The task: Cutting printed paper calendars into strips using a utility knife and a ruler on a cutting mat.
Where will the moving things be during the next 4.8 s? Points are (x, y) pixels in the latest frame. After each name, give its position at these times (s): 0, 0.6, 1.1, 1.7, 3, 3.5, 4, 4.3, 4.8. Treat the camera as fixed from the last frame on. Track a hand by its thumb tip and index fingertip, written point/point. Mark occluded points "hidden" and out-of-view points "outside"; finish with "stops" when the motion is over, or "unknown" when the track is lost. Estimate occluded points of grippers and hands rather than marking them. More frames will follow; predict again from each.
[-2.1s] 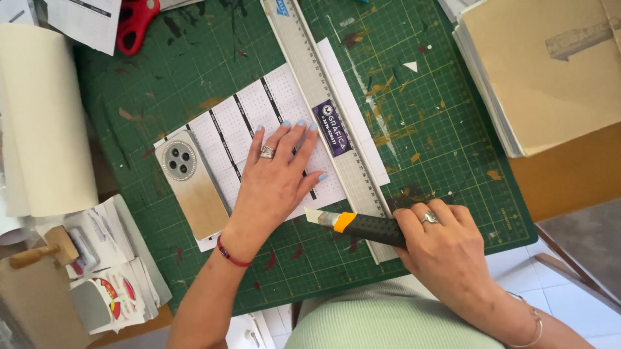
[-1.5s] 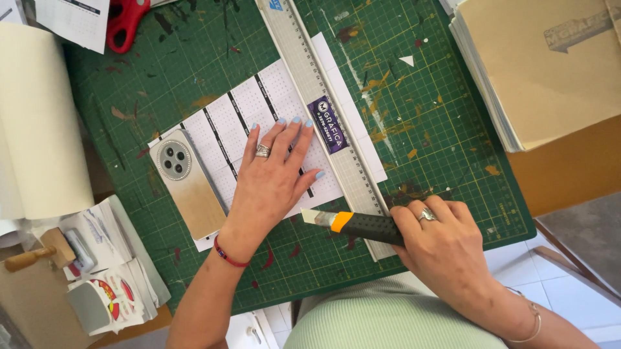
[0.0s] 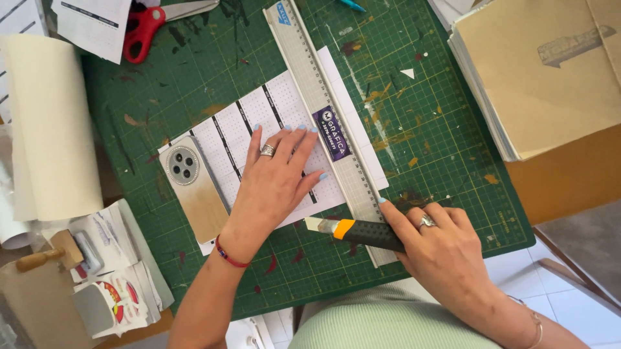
black and yellow utility knife: (367, 233) (367, 232) (379, 233) (357, 89) (335, 85) (344, 107) (365, 146) (374, 166) (380, 177)
metal ruler with purple sticker: (330, 130) (331, 131) (332, 133) (334, 128) (342, 124) (344, 126) stops
left hand: (318, 171)/(312, 135) (320, 156)/(313, 137) (352, 175)/(327, 110) (357, 171)/(328, 95) (358, 176)/(331, 86) stops
right hand: (401, 241)/(388, 206) (399, 243)/(386, 205) (406, 245)/(394, 212) (380, 119)/(365, 76) (364, 127)/(342, 84) (361, 150)/(353, 108) (390, 185)/(373, 152) (402, 206)/(382, 171) (412, 216)/(387, 182)

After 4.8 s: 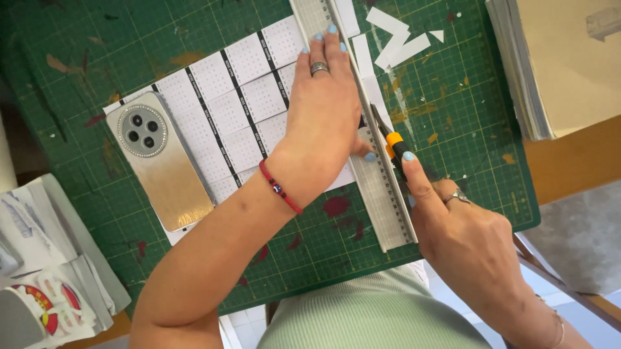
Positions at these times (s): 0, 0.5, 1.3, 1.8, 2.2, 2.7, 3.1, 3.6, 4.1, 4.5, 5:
black and yellow utility knife: (401, 153) (404, 161) (412, 185) (415, 197) (416, 204) (418, 205) (420, 207) (431, 181) (426, 140) (424, 127) (422, 116)
white paper offcuts: (390, 47) (390, 47) (390, 47) (390, 47) (390, 47) (390, 47) (390, 47) (390, 47) (403, 65) (408, 65) (412, 61)
right hand: (433, 196)/(412, 158) (436, 208)/(417, 167) (443, 233)/(427, 192) (449, 244)/(430, 208) (460, 250)/(431, 211) (467, 259)/(434, 216) (474, 260)/(437, 217) (465, 226)/(449, 188) (452, 184)/(440, 145) (451, 170)/(436, 133) (449, 159)/(433, 124)

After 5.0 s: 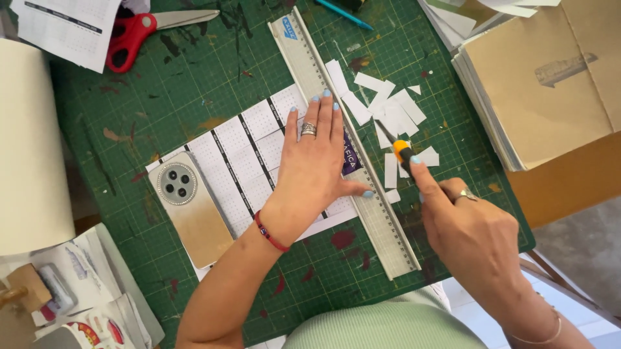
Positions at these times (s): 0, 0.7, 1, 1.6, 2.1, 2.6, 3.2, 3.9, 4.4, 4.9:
black and yellow utility knife: (408, 158) (386, 105) (394, 152) (395, 207) (386, 207) (381, 211) (377, 208) (355, 228) (357, 232) (342, 240)
metal ruler with purple sticker: (344, 143) (345, 145) (345, 147) (343, 145) (345, 142) (342, 144) (331, 139) (311, 157) stops
white paper offcuts: (394, 114) (390, 98) (396, 108) stops
left hand: (368, 192)/(336, 107) (369, 189)/(335, 107) (372, 191)/(334, 110) (300, 181)/(267, 138) (302, 172)/(272, 133) (312, 167)/(284, 128) (312, 168)/(285, 129) (297, 168)/(282, 129) (296, 167)/(278, 128) (289, 169)/(277, 127)
right hand: (437, 194)/(418, 165) (422, 146)/(395, 109) (421, 187)/(419, 147) (403, 224)/(414, 204) (403, 225)/(410, 209) (398, 220)/(405, 213) (388, 212)/(399, 207) (367, 228)/(370, 213) (370, 234)/(367, 214) (370, 244)/(358, 216)

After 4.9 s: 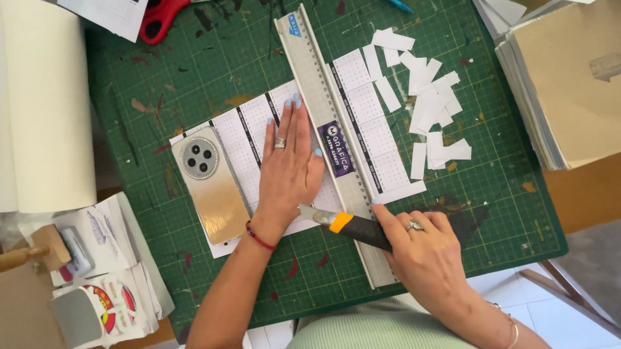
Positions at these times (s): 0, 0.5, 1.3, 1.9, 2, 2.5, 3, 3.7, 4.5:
left hand: (311, 153)/(303, 108) (319, 154)/(303, 109) (328, 151)/(308, 109) stops
right hand: (388, 236)/(378, 206) (385, 240)/(393, 219) (378, 238)/(393, 232) stops

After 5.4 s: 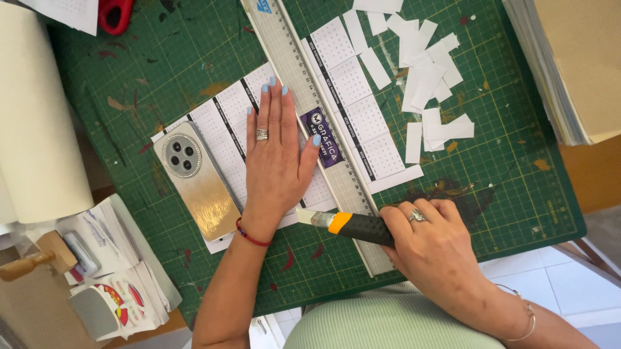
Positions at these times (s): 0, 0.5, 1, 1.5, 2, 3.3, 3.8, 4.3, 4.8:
black and yellow utility knife: (358, 227) (359, 226) (359, 226) (365, 197) (365, 195) (361, 210) (357, 213) (354, 216) (353, 216)
left hand: (313, 138)/(289, 93) (313, 138)/(289, 94) (313, 138)/(289, 93) (316, 140)/(287, 95) (320, 143)/(288, 97) (311, 215)/(281, 161) (307, 215)/(284, 159) (312, 218)/(291, 161) (312, 218)/(292, 161)
right hand: (381, 232)/(390, 219) (384, 233)/(391, 223) (386, 233)/(390, 220) (402, 181)/(389, 185) (398, 192)/(384, 180) (387, 214)/(392, 210) (375, 211)/(389, 212) (371, 212)/(387, 214) (370, 214)/(386, 216)

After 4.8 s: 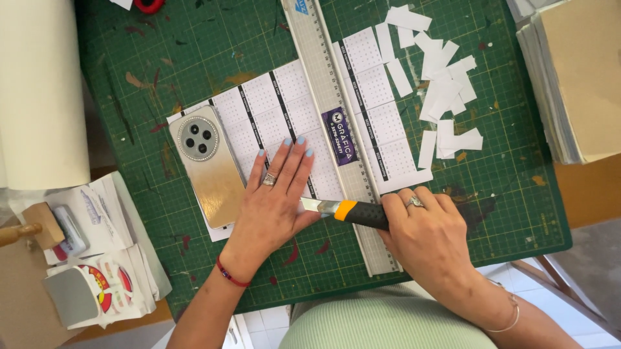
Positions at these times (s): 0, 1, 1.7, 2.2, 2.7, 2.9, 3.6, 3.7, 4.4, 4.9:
black and yellow utility knife: (363, 213) (365, 212) (368, 211) (390, 252) (385, 249) (384, 249) (384, 247) (384, 247) (419, 190) (367, 71)
left hand: (320, 214)/(312, 154) (324, 183)/(306, 126) (335, 143)/(322, 87) (345, 149)/(336, 91) (358, 168)/(338, 92) (360, 169)/(337, 90) (361, 177)/(334, 82) (361, 176)/(334, 79) (361, 177)/(333, 78) (362, 173)/(334, 72)
right hand: (379, 213)/(396, 215) (381, 213)/(397, 213) (387, 212)/(399, 212) (413, 260)/(417, 245) (405, 259)/(414, 245) (404, 258)/(415, 245) (400, 258)/(413, 245) (400, 257)/(413, 246) (425, 212)/(429, 178) (389, 100)/(371, 56)

